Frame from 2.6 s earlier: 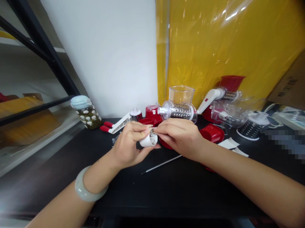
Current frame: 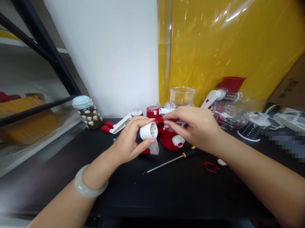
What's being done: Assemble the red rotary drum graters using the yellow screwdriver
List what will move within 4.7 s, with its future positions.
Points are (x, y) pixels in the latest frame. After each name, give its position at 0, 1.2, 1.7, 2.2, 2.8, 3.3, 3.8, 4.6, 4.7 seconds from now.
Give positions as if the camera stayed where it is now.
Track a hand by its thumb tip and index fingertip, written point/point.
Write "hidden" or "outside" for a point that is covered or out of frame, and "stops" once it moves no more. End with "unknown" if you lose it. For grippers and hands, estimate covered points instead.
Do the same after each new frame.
white crank handle with red knob: (151, 138) (132, 157) (135, 157) (135, 158) (138, 159) (137, 160) (138, 164) (137, 162) (137, 162)
yellow and black screwdriver: (181, 156) (182, 157) (202, 137) (198, 139) (193, 140) (196, 137) (197, 134) (194, 136) (194, 135)
left hand: (153, 140)/(153, 122) (148, 131)/(153, 134) (150, 132)/(152, 137) (151, 132)/(153, 137) (153, 133)/(152, 138) (153, 132)/(153, 137) (153, 135)/(153, 140) (152, 133)/(151, 138) (151, 132)/(150, 137)
right hand: (166, 124)/(166, 123) (190, 156)/(188, 157) (217, 141)/(212, 136) unknown

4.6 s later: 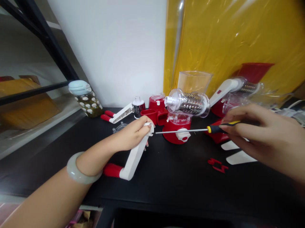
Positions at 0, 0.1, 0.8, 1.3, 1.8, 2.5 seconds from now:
white crank handle with red knob: (135, 155) (135, 154) (135, 155) (136, 157) (138, 164) (137, 160)
yellow and black screwdriver: (203, 130) (203, 129) (201, 130) (204, 130) (211, 131) (207, 130)
left hand: (153, 124)/(152, 130) (153, 123)/(152, 129) (152, 124)/(150, 129) (154, 127)/(152, 132) (160, 130)/(157, 137) (158, 130)/(156, 134)
right hand: (229, 131)/(232, 135) (230, 128)/(224, 122) (227, 133)/(217, 127) (233, 128)/(218, 123) (225, 129)/(235, 131) (217, 134)/(221, 126)

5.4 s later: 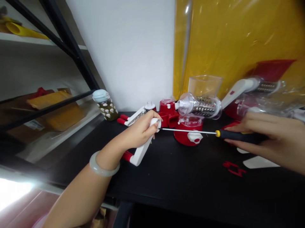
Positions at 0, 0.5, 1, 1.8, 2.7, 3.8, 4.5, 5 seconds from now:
white crank handle with red knob: (142, 150) (142, 148) (142, 152) (149, 156) (152, 160) (154, 161) (153, 162) (157, 157)
yellow and black screwdriver: (212, 133) (210, 132) (208, 139) (232, 145) (176, 136) (233, 139) (174, 135) (236, 138)
left hand: (158, 123)/(160, 124) (157, 121)/(160, 121) (159, 130)/(163, 128) (167, 129)/(167, 132) (170, 136)/(170, 128) (168, 130)/(169, 130) (170, 136)/(171, 128) (167, 126)/(169, 125)
right hand: (230, 140)/(228, 133) (231, 137)/(223, 133) (222, 143)/(211, 139) (187, 141)/(180, 136) (180, 137)/(181, 147) (183, 139)/(183, 144) (172, 135)/(179, 145) (180, 137)/(183, 140)

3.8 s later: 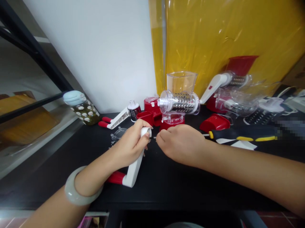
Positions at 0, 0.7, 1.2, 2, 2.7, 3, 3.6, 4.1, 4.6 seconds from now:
white crank handle with red knob: (134, 167) (131, 170) (135, 164) (131, 168) (132, 169) (130, 171) (133, 167) (133, 167) (130, 168)
yellow and black screwdriver: (210, 135) (155, 137) (211, 134) (213, 136) (207, 134) (244, 138) (212, 131) (215, 135) (217, 134)
left hand: (148, 133)/(151, 132) (150, 139)/(151, 130) (145, 130)/(148, 128) (146, 130)/(149, 130) (146, 134)/(149, 130) (149, 141)/(151, 131) (145, 137)/(148, 128) (143, 133)/(146, 126) (141, 130)/(145, 127)
right hand: (165, 139)/(165, 144) (153, 137)/(161, 146) (161, 138)/(164, 141) (161, 142)/(162, 142) (164, 139)/(164, 146) (154, 138)/(161, 145) (160, 138)/(165, 143) (164, 137)/(162, 145) (150, 144)/(155, 143)

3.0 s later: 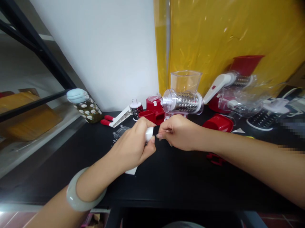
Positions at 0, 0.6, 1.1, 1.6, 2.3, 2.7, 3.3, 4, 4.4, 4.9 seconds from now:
white crank handle with red knob: (133, 168) (137, 164) (137, 164) (135, 164) (134, 168) (134, 166) (134, 163) (137, 165) (137, 164) (129, 160)
yellow and black screwdriver: (250, 137) (216, 130) (220, 134) (223, 133) (221, 128) (222, 122) (237, 140) (226, 145) (227, 147) (169, 132)
left hand: (153, 139)/(155, 130) (149, 135)/(152, 126) (147, 131)/(150, 125) (145, 128)/(149, 125) (146, 127)/(150, 129) (148, 126)/(151, 128) (156, 133)/(154, 135) (157, 134)/(160, 134) (156, 134)/(160, 131) (131, 121)/(156, 128)
right hand: (157, 137)/(164, 143) (163, 137)/(168, 142) (167, 135)/(166, 143) (154, 142)/(159, 141) (160, 139)/(166, 146) (163, 137)/(170, 143) (175, 148)/(170, 144) (172, 146)/(170, 142) (180, 147)/(170, 137) (183, 140)/(170, 131)

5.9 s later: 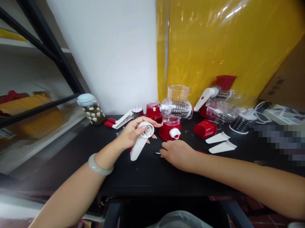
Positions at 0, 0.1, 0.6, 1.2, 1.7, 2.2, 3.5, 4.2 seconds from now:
white crank handle with red knob: (140, 144) (140, 143) (140, 143) (102, 142) (71, 147) (92, 140) stops
yellow and black screwdriver: (158, 154) (160, 154) (192, 158) stops
white open-backed crank handle with red knob: (122, 117) (122, 117) (122, 117) (122, 117) (122, 117) (123, 118) (116, 111) (144, 123)
left hand: (148, 128)/(154, 124) (148, 127)/(154, 124) (151, 122)/(156, 123) (120, 125)/(122, 123) (110, 131)/(106, 132) (119, 120)/(117, 121) (117, 113)/(115, 115) (149, 123)/(148, 126)
right hand: (162, 156)/(164, 155) (167, 158)/(167, 155) (205, 163)/(202, 157) (205, 163)/(202, 156) (204, 164)/(202, 156) (204, 164)/(202, 156) (206, 162)/(202, 154) (228, 143)/(224, 142)

